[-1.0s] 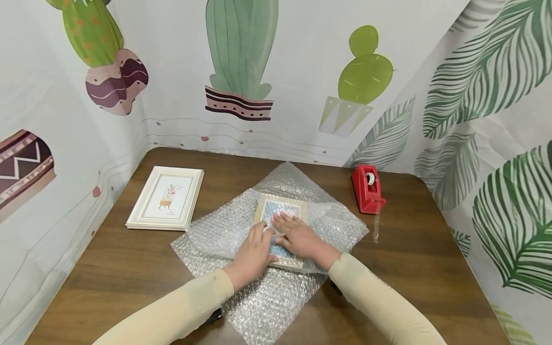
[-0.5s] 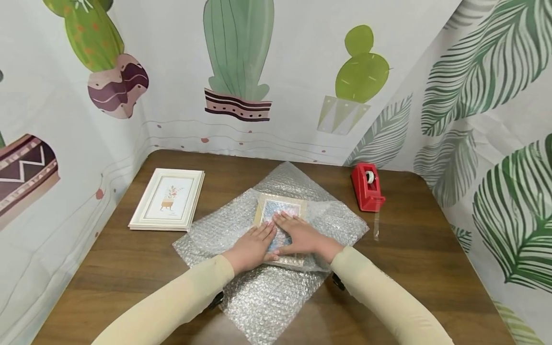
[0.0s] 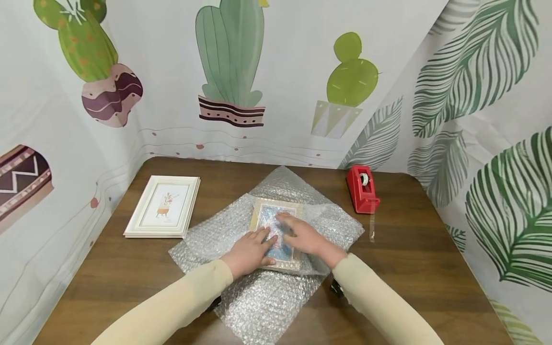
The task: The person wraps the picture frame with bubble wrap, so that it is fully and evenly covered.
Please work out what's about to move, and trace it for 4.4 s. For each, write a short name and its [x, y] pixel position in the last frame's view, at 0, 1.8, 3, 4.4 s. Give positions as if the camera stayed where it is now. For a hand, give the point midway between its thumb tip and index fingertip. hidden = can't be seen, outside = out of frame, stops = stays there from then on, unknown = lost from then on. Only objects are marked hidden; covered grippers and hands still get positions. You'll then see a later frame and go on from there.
right hand: [282, 227] [324, 194] [267, 199] [276, 216]

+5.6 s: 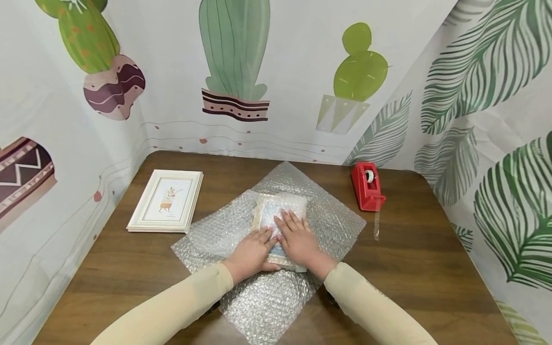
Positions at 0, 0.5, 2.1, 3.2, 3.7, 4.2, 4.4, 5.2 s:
left hand: [279, 255] [279, 254] [210, 214] [286, 227] [288, 229] [294, 239] stops

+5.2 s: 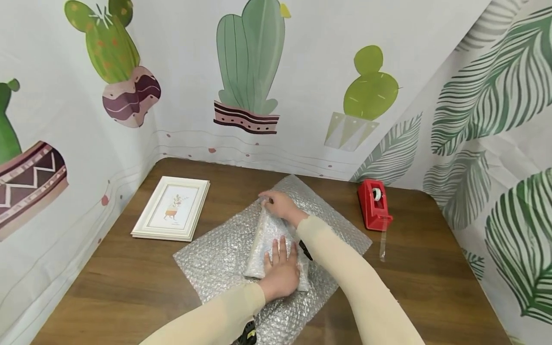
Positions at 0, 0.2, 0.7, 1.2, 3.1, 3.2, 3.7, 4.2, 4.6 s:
left hand: [297, 257] [297, 256] [298, 257] [290, 245] [287, 268] stops
right hand: [262, 202] [266, 202] [290, 241] [296, 257] [387, 223] [383, 222] [383, 225] [383, 225] [390, 225]

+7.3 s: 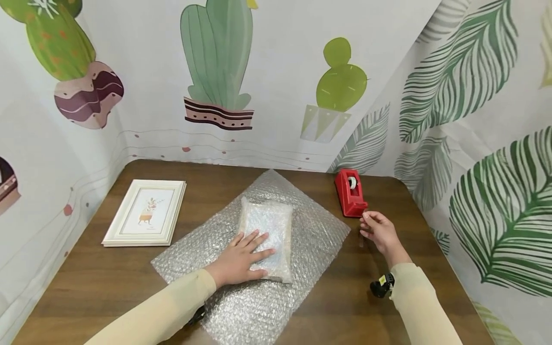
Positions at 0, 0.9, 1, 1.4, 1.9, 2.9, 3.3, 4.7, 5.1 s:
strip of clear tape: [362, 233] [298, 221] [290, 223] [273, 229] [268, 231] [271, 232] [273, 231] stops
right hand: [366, 215] [293, 213] [284, 215] [265, 223] [261, 227] [272, 232] [284, 230] [291, 237] [292, 238]

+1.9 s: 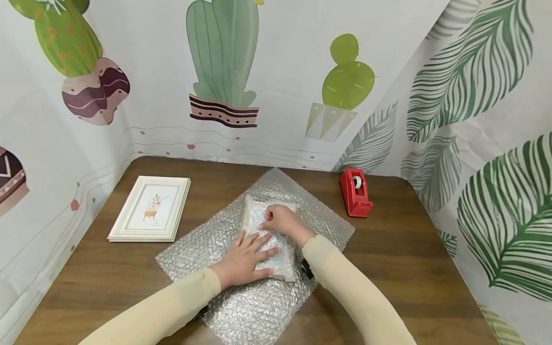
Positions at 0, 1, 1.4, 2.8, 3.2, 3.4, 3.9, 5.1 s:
right hand: [265, 225] [276, 231] [287, 229] [295, 236] [296, 237] [296, 235] [288, 244] [291, 247]

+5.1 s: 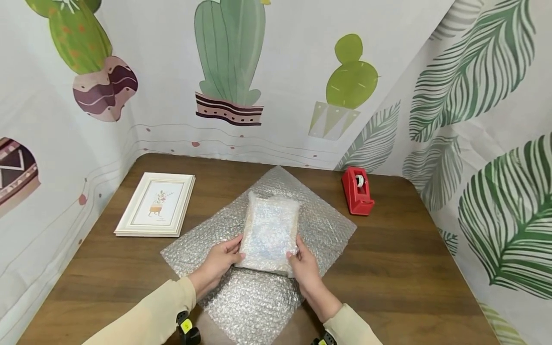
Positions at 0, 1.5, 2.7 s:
wooden picture frame with blue picture: [270, 235] [280, 219] [363, 187]
folded bubble wrap sheet: [270, 235] [280, 219] [363, 187]
left hand: [245, 247] [255, 232] [337, 203]
right hand: [294, 244] [306, 227] [397, 190]

